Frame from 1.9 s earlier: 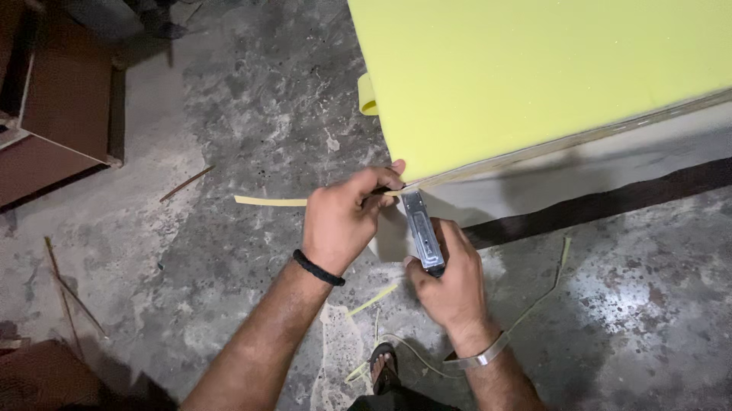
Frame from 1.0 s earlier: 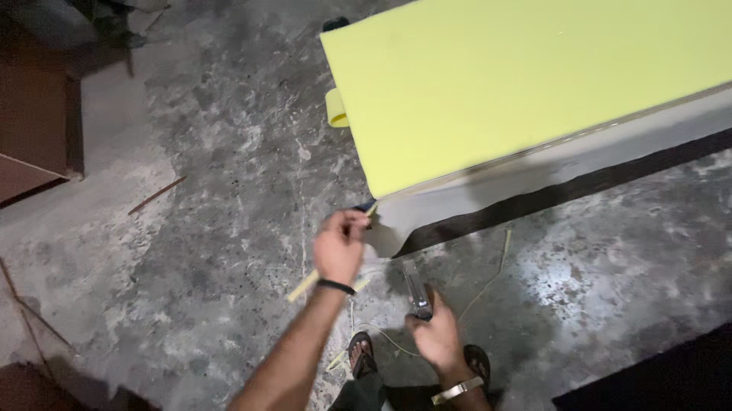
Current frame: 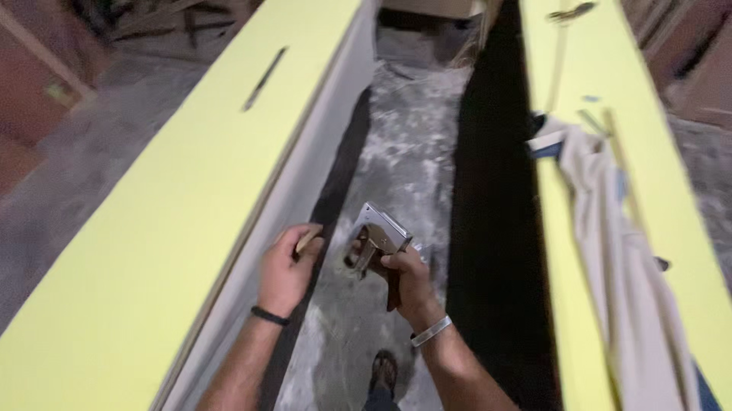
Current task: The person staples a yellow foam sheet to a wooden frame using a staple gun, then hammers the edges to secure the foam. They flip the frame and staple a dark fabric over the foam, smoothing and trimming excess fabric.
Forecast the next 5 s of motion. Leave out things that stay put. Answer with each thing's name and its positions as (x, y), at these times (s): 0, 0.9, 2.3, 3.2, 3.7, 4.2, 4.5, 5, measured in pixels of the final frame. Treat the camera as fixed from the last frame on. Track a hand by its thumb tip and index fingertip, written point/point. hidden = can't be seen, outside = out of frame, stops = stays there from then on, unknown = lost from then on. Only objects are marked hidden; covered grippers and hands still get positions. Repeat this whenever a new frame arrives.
metal staple gun: (380, 242) (574, 59) (640, 17) hidden hidden hidden hidden hidden
thin yellowish strip: (304, 242) (500, 114) hidden hidden hidden hidden hidden hidden
beige cloth: (614, 268) (609, 239) hidden hidden hidden hidden hidden hidden
wooden-handled hammer: (662, 265) (662, 265) (638, 47) outside outside (379, 2) (379, 6) (375, 15)
left hand: (318, 240)/(314, 228) (556, 63)/(545, 81) (589, 12)/(593, 17) (364, 1)/outside (364, 0)/outside (363, 0)/outside outside (363, 4)/outside
right hand: (389, 258)/(372, 234) (581, 146)/(598, 149) (584, 21)/(595, 24) outside/(384, 3) outside outside/(376, 3) (381, 2)/(372, 6) (381, 7)/(372, 14)

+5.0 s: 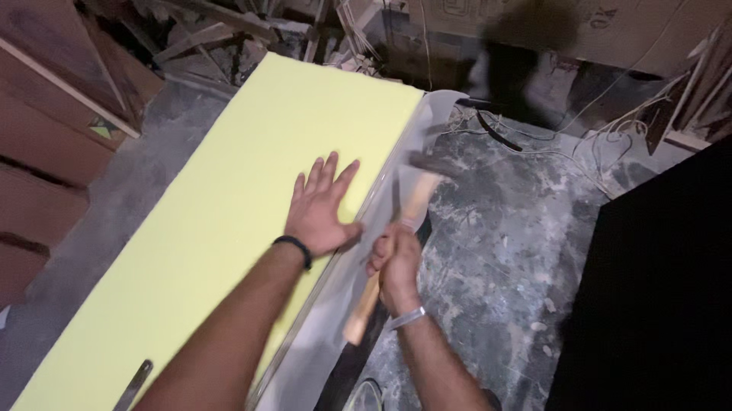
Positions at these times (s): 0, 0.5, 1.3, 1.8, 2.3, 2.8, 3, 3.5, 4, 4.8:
wooden-handled hammer: (395, 243) (381, 265) (371, 293) (352, 315) (344, 345) (331, 372) (320, 385) (312, 405) outside outside
left hand: (362, 234)/(354, 163) (315, 300)/(298, 235) (322, 300)/(305, 236) (316, 299)/(299, 236) (301, 326)/(290, 249) (264, 389)/(252, 312) (265, 389)/(252, 313) (271, 388)/(257, 314) outside/(209, 386) outside/(212, 390)
right hand: (414, 220)/(391, 235) (402, 245)/(379, 259) (389, 277)/(366, 287) (366, 300)/(342, 313) (364, 321)/(339, 335) (351, 351)/(326, 363) (338, 363)/(315, 375) (327, 386)/(307, 397) outside outside

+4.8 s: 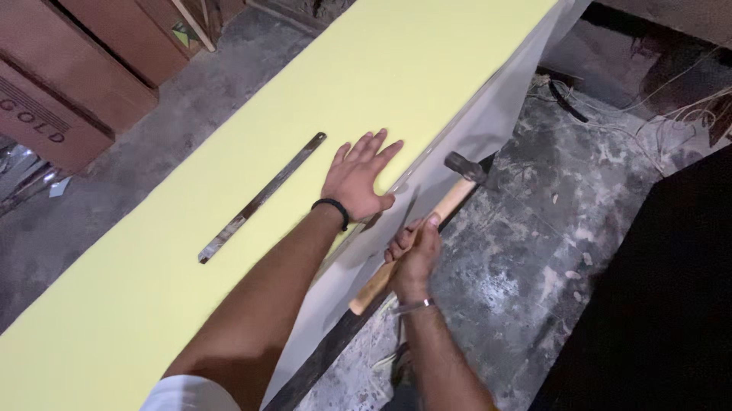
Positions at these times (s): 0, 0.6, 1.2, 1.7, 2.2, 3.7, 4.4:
wooden-handled hammer: (415, 234) (406, 235) (396, 250) (399, 263) (378, 286) (347, 326) (325, 335)
left hand: (391, 206)/(399, 144) (391, 205)/(403, 144) (350, 242)/(348, 184) (358, 242)/(357, 185) (354, 245)/(353, 187) (315, 289)/(324, 221) (283, 322)/(292, 253)
right hand: (439, 217)/(411, 228) (430, 214)/(405, 226) (423, 233)/(395, 240) (420, 250)/(392, 257) (401, 274)/(372, 277) (359, 311)/(337, 318) (341, 322)/(322, 328)

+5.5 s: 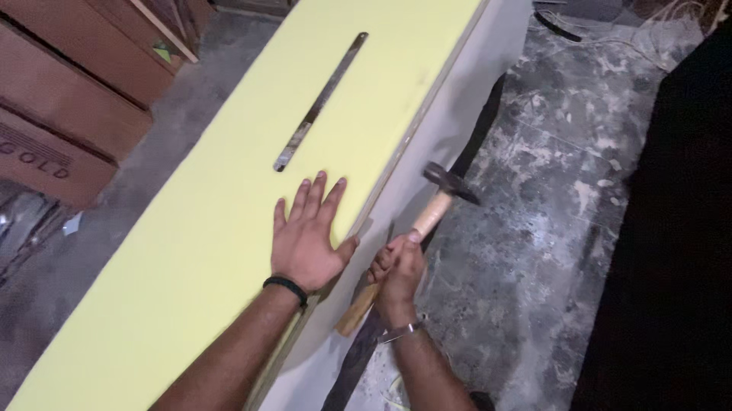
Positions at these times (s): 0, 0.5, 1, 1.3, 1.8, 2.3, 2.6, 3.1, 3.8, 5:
wooden-handled hammer: (403, 249) (400, 247) (385, 269) (373, 275) (367, 297) (350, 301) (360, 316) (347, 329) (339, 348) (336, 389)
left hand: (352, 239)/(336, 176) (354, 244)/(339, 178) (349, 247)/(335, 182) (354, 246)/(338, 181) (352, 247)/(338, 182) (335, 281)/(328, 198) (321, 307)/(315, 229) (319, 306)/(313, 228) (320, 306)/(315, 229) (288, 358)/(280, 279)
right hand: (404, 232)/(389, 244) (416, 225)/(392, 240) (401, 248)/(379, 264) (395, 256)/(374, 272) (386, 274)/(367, 288) (371, 281)/(358, 293) (373, 293)/(352, 311) (364, 302)/(343, 321) (361, 329)/(340, 344) (345, 369)/(323, 377)

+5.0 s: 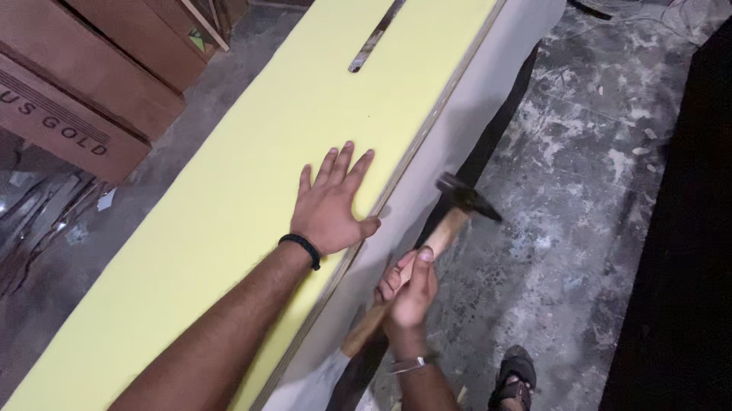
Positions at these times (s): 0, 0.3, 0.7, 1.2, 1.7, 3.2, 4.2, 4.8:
wooden-handled hammer: (414, 267) (395, 279) (389, 285) (378, 301) (369, 328) (326, 384) outside outside
left hand: (373, 228)/(367, 151) (342, 285)/(337, 204) (340, 280)/(333, 204) (344, 280)/(336, 203) (303, 349)/(298, 265) (301, 351)/(294, 270) outside/(251, 333) outside/(232, 374)
right hand: (423, 246)/(399, 258) (410, 255)/(386, 272) (400, 268)/(380, 281) (389, 283)/(369, 298) (379, 306)/(359, 323) (345, 360)/(329, 372) (315, 407)/outside outside

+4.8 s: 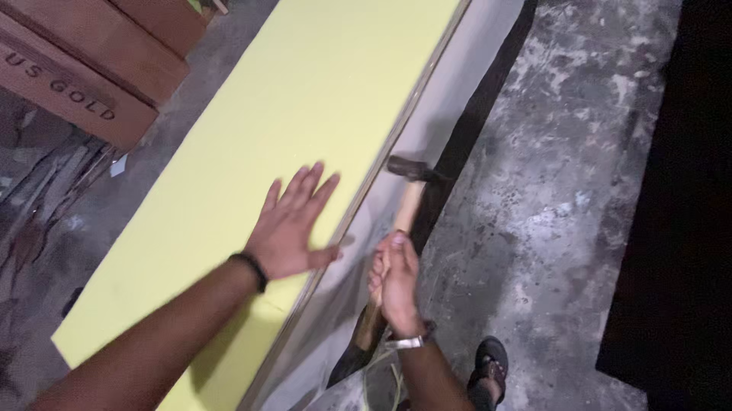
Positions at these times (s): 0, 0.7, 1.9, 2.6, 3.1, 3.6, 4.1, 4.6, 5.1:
wooden-handled hammer: (393, 253) (364, 270) (365, 311) (352, 327) (337, 348) (344, 354) (324, 372) (327, 380) outside
left hand: (343, 251)/(338, 167) (330, 261)/(327, 184) (332, 264)/(326, 189) (314, 296)/(299, 230) (287, 343)/(262, 267) (290, 337)/(267, 263) (286, 340)/(264, 268) (286, 341)/(264, 266) outside/(215, 352)
right hand: (398, 233)/(380, 248) (380, 251)/(364, 269) (374, 288)/(351, 302) (372, 310)/(344, 319) (354, 328)/(328, 341) (357, 335)/(332, 349) (341, 347)/(317, 364) (342, 355)/(318, 367) (319, 390)/(295, 405)

